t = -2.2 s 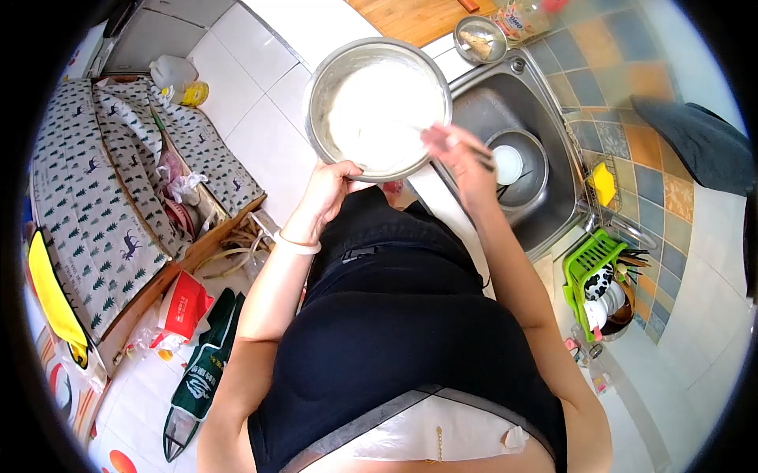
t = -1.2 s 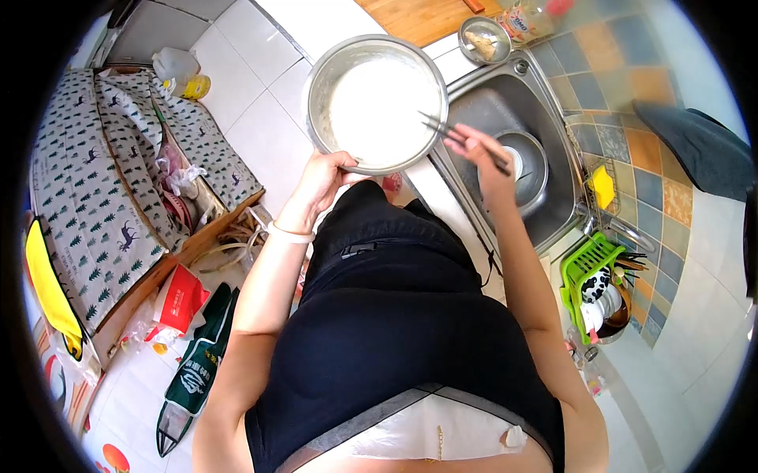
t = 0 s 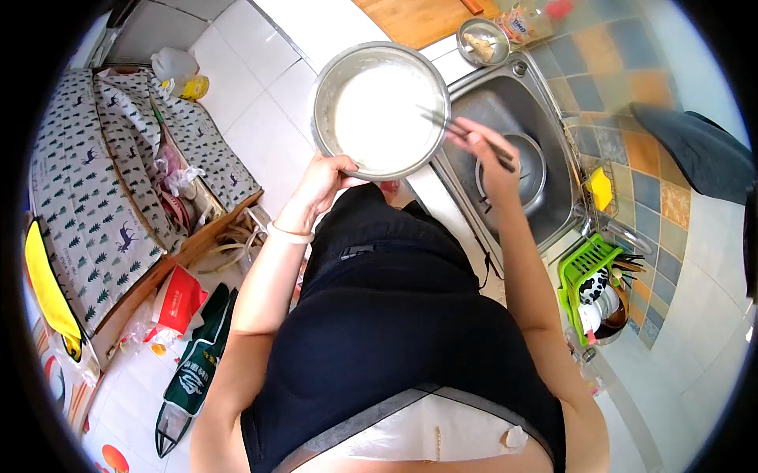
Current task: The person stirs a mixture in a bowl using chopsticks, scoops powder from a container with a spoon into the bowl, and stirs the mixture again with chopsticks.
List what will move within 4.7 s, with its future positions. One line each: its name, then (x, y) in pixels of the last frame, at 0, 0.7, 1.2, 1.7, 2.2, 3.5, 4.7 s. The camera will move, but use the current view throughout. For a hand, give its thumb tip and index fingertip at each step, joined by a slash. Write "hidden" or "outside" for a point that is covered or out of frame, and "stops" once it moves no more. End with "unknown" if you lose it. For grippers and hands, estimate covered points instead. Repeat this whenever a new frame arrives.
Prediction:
large steel mixing bowl: (381, 111) (386, 112) (380, 112) (375, 112) (366, 117) (346, 114) (366, 93)
pair of dark chopsticks: (464, 135) (438, 151) (428, 162) (426, 167) (439, 168) (415, 139) (396, 96)
left hand: (353, 164)/(356, 148) (356, 164)/(356, 146) (348, 166)/(349, 146) (347, 166)/(352, 151) (343, 170)/(349, 158) (327, 158)/(335, 160) (345, 137)/(351, 139)
right hand: (472, 135)/(459, 122) (444, 152)/(431, 142) (444, 158)/(430, 148) (433, 166)/(418, 156) (436, 168)/(422, 154) (405, 142)/(395, 126) (386, 97)/(378, 91)

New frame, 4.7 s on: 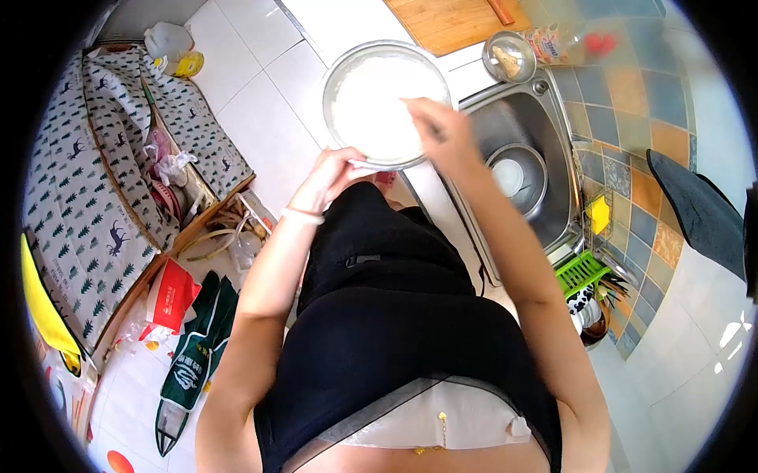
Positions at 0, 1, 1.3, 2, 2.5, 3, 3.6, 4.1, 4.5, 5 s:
large steel mixing bowl: (387, 105) (391, 93) (392, 86) stops
pair of dark chopsticks: (426, 123) (459, 129) (471, 125) (458, 106) (439, 137) (448, 121) (471, 115) (450, 111) (448, 117) (424, 153)
left hand: (360, 151)/(367, 153) (368, 136)/(374, 128) (364, 124)/(363, 117) (338, 117)/(328, 96) stops
right hand: (415, 123)/(407, 113) (464, 125)/(452, 117) (482, 125)/(473, 118) (461, 107)/(460, 102) (440, 138)/(436, 131) (452, 124)/(446, 114) (484, 109)/(476, 106) (457, 104)/(449, 104) (460, 107)/(450, 111) (419, 152)/(422, 152)

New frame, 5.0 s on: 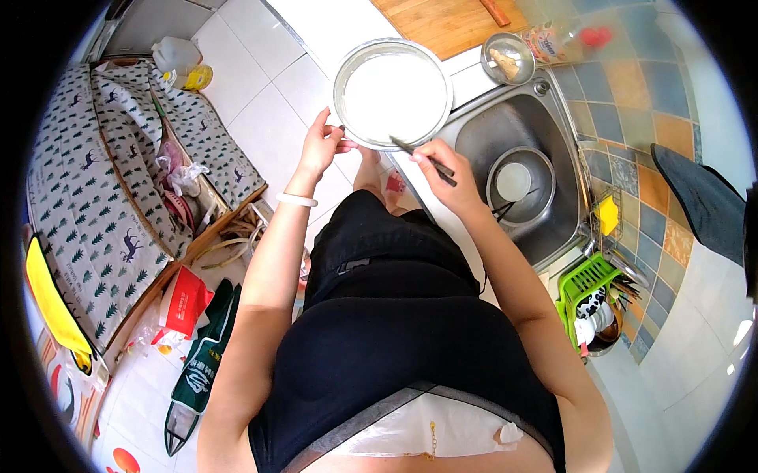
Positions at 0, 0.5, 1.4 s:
pair of dark chopsticks: (422, 160) (431, 148) (411, 122)
right hand: (417, 159)/(420, 159) (426, 143)/(429, 146) (409, 122)/(407, 122)

